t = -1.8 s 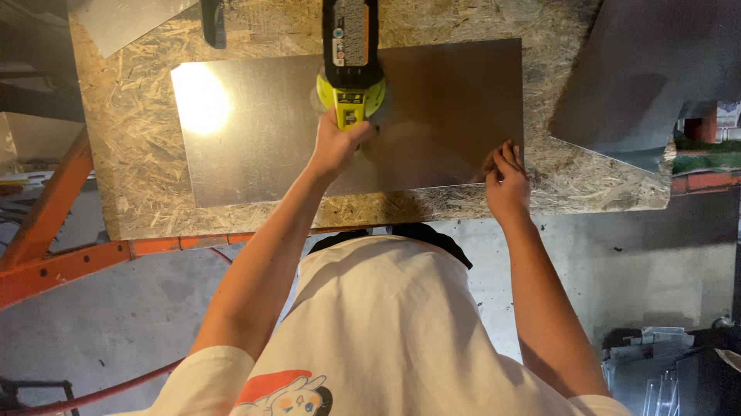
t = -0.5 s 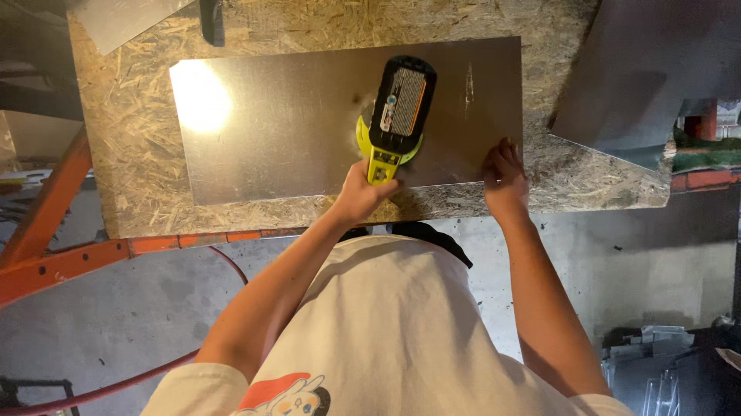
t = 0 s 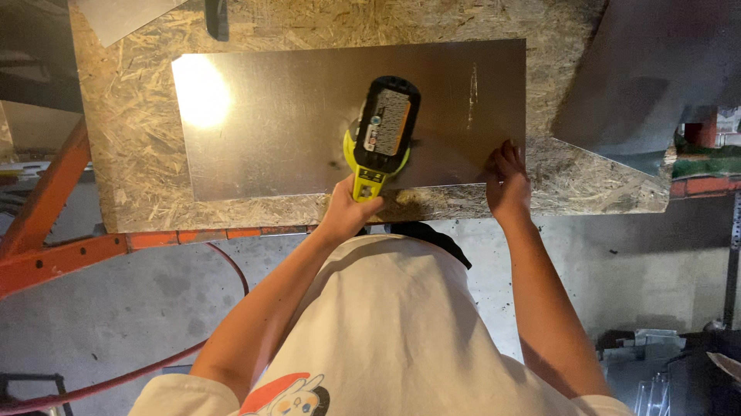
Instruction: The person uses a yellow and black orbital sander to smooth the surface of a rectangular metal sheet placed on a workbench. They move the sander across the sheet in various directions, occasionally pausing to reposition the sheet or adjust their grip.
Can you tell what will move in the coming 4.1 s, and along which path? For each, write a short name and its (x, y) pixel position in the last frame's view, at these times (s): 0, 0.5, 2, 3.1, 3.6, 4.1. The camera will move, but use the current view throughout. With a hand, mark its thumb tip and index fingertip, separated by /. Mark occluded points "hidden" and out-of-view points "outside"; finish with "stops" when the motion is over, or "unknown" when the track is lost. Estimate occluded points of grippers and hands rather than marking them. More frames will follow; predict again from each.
yellow and black orbital sander: (380, 139) (336, 140) (206, 133) (251, 77) (302, 68) (348, 72)
left hand: (382, 203)/(378, 193) (348, 203)/(343, 192) (248, 182)/(239, 171) (281, 132)/(274, 121) (329, 125)/(319, 116) (366, 132)/(357, 123)

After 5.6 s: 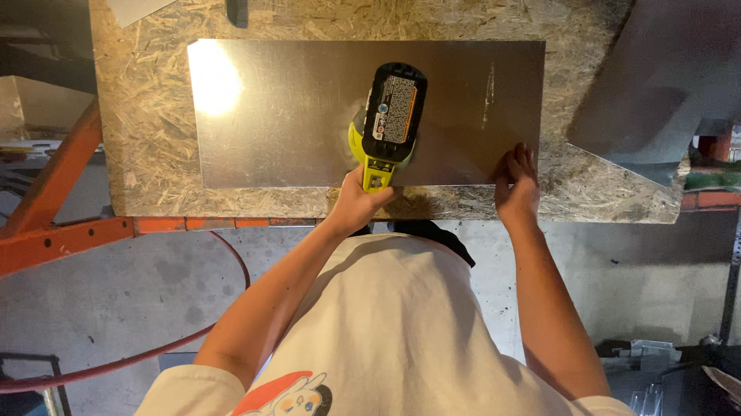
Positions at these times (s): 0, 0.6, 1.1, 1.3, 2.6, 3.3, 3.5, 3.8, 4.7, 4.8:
yellow and black orbital sander: (387, 127) (344, 129) (291, 130) (277, 133) (232, 145) (306, 134) (328, 128) (356, 119) (438, 117) (448, 113)
left hand: (392, 192)/(389, 182) (355, 192)/(351, 182) (313, 195)/(303, 184) (300, 198)/(291, 185) (272, 205)/(261, 190) (322, 203)/(316, 190) (339, 196)/(333, 183) (363, 189)/(357, 178) (434, 183)/(434, 175) (443, 182)/(440, 170)

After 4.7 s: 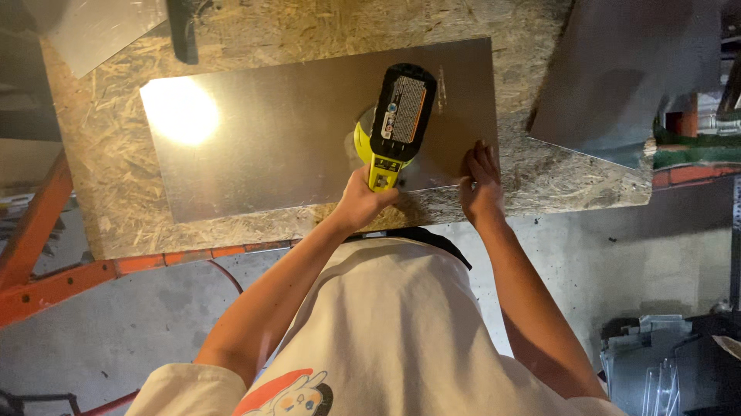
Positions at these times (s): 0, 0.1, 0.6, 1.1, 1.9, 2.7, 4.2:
yellow and black orbital sander: (394, 127) (403, 122) (431, 88) (464, 56) (434, 95) (355, 127) (375, 135)
left hand: (398, 193)/(398, 184) (407, 190)/(404, 179) (444, 152)/(436, 141) (474, 120)/(464, 106) (439, 158)/(430, 146) (365, 190)/(360, 182) (384, 200)/(380, 190)

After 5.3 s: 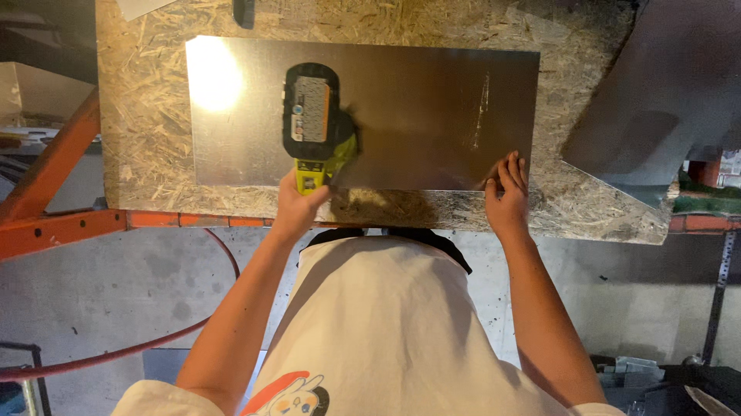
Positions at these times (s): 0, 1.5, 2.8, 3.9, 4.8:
yellow and black orbital sander: (316, 129) (349, 71) (408, 107) (305, 114) (221, 109)
left hand: (333, 191)/(324, 179) (366, 133)/(359, 122) (403, 157)/(402, 163) (319, 178)/(315, 169) (257, 163)/(251, 159)

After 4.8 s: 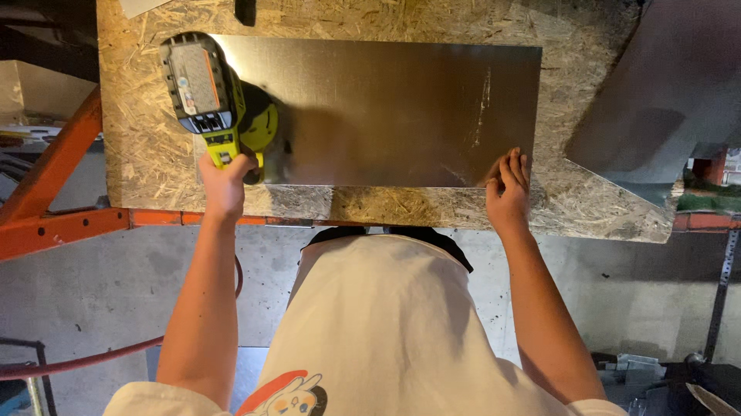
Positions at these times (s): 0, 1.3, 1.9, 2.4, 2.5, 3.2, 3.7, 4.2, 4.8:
yellow and black orbital sander: (222, 106) (355, 72) (427, 81) (441, 103) (438, 104) (395, 123) (364, 114) (330, 110) (280, 128)
left hand: (259, 160)/(252, 156) (368, 133)/(360, 126) (434, 143)/(426, 134) (444, 164)/(437, 153) (442, 165)/(437, 155) (381, 175)/(384, 179) (355, 170)/(362, 169) (328, 167)/(338, 164) (281, 179)/(285, 166)

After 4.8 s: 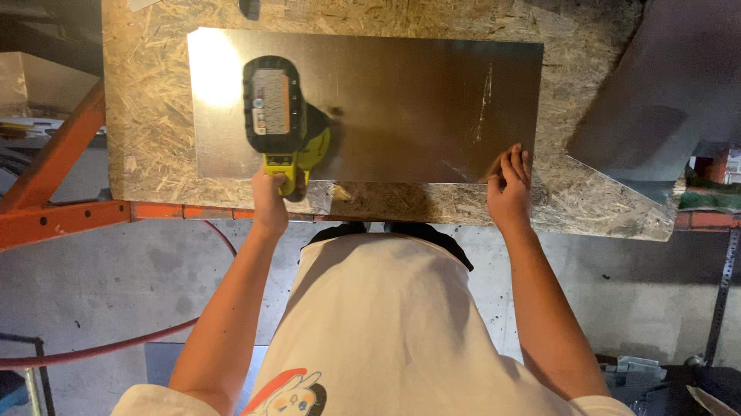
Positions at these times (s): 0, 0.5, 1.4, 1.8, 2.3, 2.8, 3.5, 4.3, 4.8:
yellow and black orbital sander: (284, 122) (236, 118) (293, 73) (356, 67) (398, 71) (409, 101) (403, 88) (108, 95) (104, 99)
left hand: (285, 174)/(289, 161) (247, 171)/(259, 167) (297, 125)/(307, 124) (358, 120)/(361, 120) (395, 125)/(395, 131) (400, 156)/(399, 157) (415, 147)/(406, 129) (149, 142)/(131, 137) (136, 136)/(120, 133)
right hand: (493, 176)/(502, 153) (495, 176)/(503, 153) (496, 177)/(504, 155) (496, 177)/(505, 153) (497, 176)/(503, 151) (497, 171)/(504, 152) (496, 170)/(500, 150) (476, 170)/(493, 145) (473, 164)/(489, 145)

